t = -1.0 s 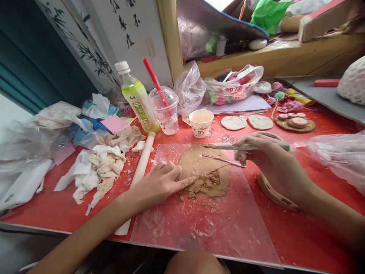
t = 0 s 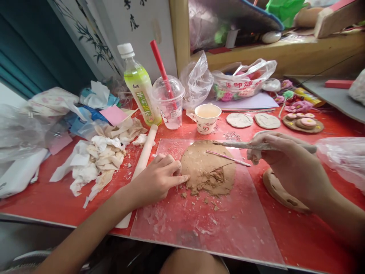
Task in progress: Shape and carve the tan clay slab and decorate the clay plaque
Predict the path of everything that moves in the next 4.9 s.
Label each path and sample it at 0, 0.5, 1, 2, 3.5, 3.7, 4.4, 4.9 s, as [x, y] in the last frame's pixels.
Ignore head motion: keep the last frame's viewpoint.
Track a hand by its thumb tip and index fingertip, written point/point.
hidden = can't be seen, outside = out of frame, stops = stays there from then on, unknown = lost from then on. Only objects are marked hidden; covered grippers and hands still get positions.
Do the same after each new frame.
gray clay sculpting tool: [265, 146] [262, 147] [260, 149] [273, 141] [275, 146] [280, 147] [278, 151] [276, 154]
left hand: [173, 174]/[189, 178] [172, 178]/[192, 177] [178, 178]/[202, 178] [202, 118]/[203, 121] [187, 184]/[201, 182] [190, 179]/[203, 177] [179, 174]/[204, 174] [187, 176]/[192, 182]
right hand: [264, 137]/[255, 149] [261, 139]/[253, 149] [259, 140]/[250, 149] [274, 134]/[265, 142] [266, 140]/[263, 147] [273, 141]/[269, 148] unknown

